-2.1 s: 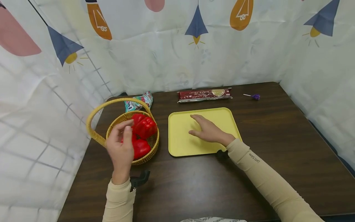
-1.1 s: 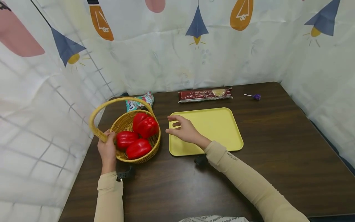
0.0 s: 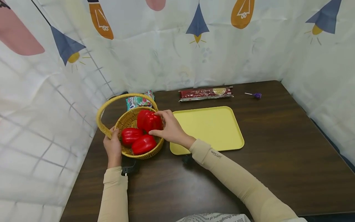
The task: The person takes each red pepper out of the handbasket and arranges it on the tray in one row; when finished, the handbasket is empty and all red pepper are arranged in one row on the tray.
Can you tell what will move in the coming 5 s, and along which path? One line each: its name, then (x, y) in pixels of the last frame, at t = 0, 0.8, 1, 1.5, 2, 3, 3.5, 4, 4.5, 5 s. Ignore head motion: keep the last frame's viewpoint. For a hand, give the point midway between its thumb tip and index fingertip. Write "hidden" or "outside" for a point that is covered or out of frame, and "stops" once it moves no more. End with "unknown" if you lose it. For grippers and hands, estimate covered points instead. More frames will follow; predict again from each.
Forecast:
red bell pepper: (153, 123) (151, 123) (151, 124) (148, 125) (145, 124) (151, 124) (165, 119) (172, 116) (184, 113) (186, 115)
right hand: (146, 123) (144, 122) (144, 123) (142, 126) (140, 126) (147, 126) (160, 118) (170, 112) (180, 109) (181, 114)

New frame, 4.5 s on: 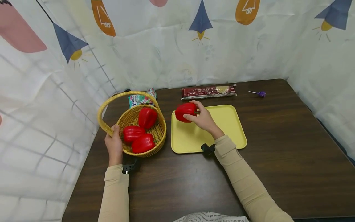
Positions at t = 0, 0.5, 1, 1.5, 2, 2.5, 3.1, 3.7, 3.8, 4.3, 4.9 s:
red bell pepper: (185, 112) (188, 114) (185, 118) (182, 120) (181, 118) (178, 119) stops
right hand: (182, 108) (182, 112) (180, 117) (174, 119) (176, 118) (174, 118) (173, 118) (175, 109) (172, 110) (146, 131) (133, 135)

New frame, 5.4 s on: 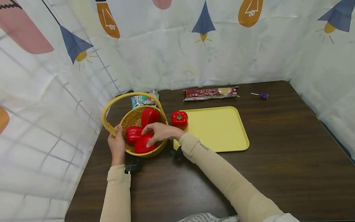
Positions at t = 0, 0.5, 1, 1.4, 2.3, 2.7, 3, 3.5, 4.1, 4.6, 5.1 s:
red bell pepper: (145, 144) (144, 144) (145, 143) (145, 138) (152, 133) (158, 130) (169, 121) (183, 114) (198, 106) (203, 110) (201, 115)
right hand: (138, 142) (139, 144) (140, 143) (141, 138) (148, 133) (153, 129) (165, 120) (182, 112) (196, 105) (198, 108) (196, 114)

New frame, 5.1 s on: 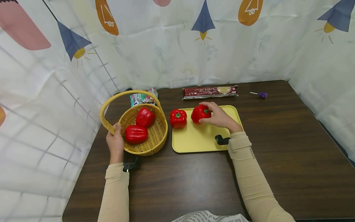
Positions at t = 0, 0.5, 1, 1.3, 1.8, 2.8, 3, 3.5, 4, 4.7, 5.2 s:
left hand: (112, 124) (112, 124) (111, 124) (112, 124) (111, 124) (111, 124) (111, 123) (112, 124) (108, 124) (105, 127) (106, 128)
right hand: (195, 112) (194, 115) (195, 115) (195, 114) (194, 115) (192, 113) (193, 110) (186, 103) (159, 121) (135, 132) (128, 132)

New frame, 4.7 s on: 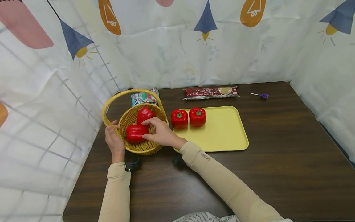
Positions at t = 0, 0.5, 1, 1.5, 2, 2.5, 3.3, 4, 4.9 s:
red bell pepper: (137, 134) (136, 133) (135, 134) (135, 136) (135, 133) (139, 132) (155, 129) (175, 122) (206, 103)
right hand: (136, 131) (129, 132) (128, 134) (126, 136) (127, 134) (131, 132) (149, 129) (170, 121) (204, 103)

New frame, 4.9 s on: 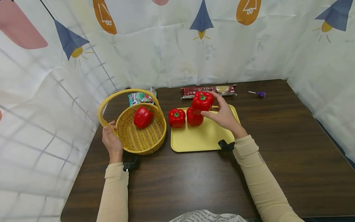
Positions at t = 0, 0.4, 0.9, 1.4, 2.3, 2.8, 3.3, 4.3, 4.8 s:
red bell pepper: (203, 102) (210, 101) (216, 104) (214, 111) (213, 115) stops
right hand: (201, 102) (208, 100) (214, 102) (212, 111) (211, 115) (210, 115) (210, 115) (213, 99) (174, 118)

